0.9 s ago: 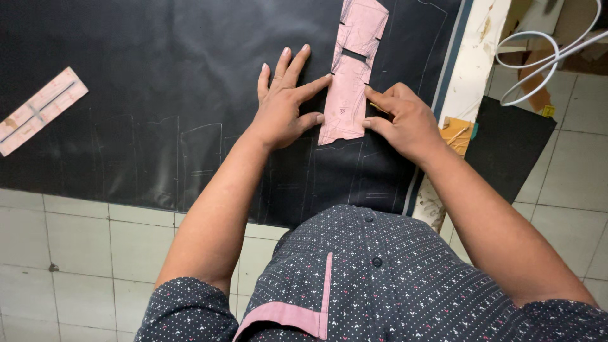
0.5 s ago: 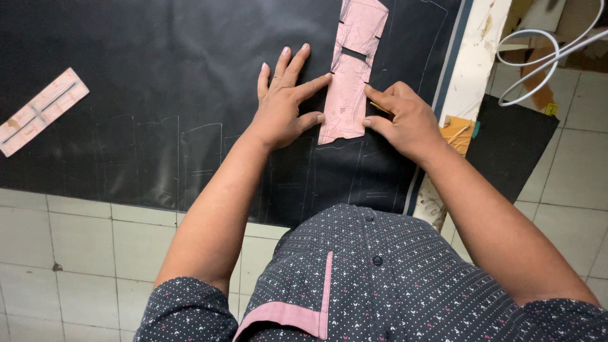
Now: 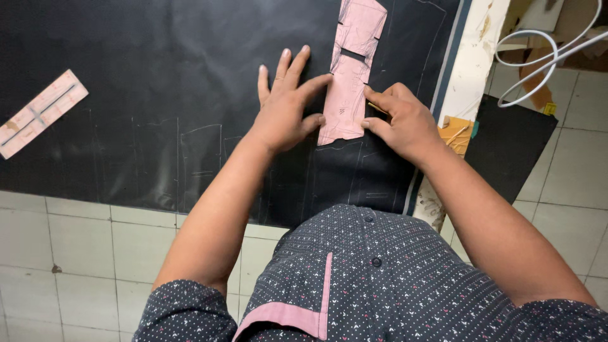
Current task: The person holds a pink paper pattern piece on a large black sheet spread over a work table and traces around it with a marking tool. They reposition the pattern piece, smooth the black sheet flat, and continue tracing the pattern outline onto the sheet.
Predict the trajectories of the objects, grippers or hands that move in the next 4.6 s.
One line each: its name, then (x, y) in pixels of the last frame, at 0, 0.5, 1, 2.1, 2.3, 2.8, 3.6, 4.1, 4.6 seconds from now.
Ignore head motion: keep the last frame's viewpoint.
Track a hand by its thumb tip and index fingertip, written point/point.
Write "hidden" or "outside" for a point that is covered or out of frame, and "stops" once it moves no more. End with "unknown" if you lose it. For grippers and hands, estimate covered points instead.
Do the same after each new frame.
thin gold marking pen: (377, 108) (375, 52) hidden hidden hidden hidden (419, 1) (404, 33) (393, 91)
left hand: (322, 122)/(333, 84) (361, 137)/(354, 110) (378, 150)/(383, 138) (366, 119)/(361, 109) (366, 121)/(362, 111) (361, 125)/(364, 109) (363, 126)/(370, 89) (363, 124)/(367, 101) (354, 123)/(360, 107)
right hand: (366, 124)/(366, 90) (367, 68)/(365, 66) (314, 126)/(317, 121) (359, 5)/(363, 3) (364, 1)/outside outside (426, 3)/(424, 3) (409, 33)/(406, 34) (389, 91)/(390, 89)

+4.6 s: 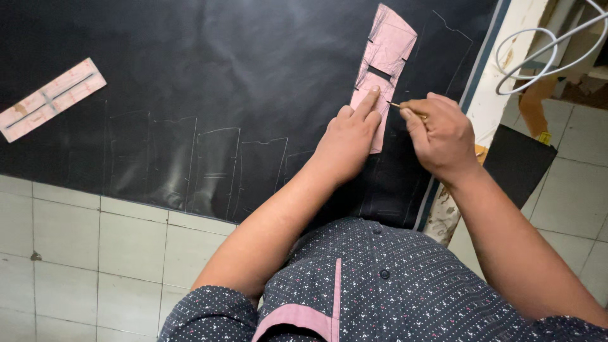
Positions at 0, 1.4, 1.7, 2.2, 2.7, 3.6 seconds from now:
thin gold marking pen: (409, 109) (368, 159) (356, 167) (418, 99) (410, 122) (411, 109)
left hand: (366, 135)/(372, 120) (365, 120)/(369, 116) (364, 123)/(368, 118) (369, 123)/(370, 119) stops
right hand: (405, 109)/(405, 107) (362, 165)/(362, 157) (353, 173)/(351, 164) (417, 102)/(414, 96) (406, 120)/(403, 119) (412, 112)/(407, 112)

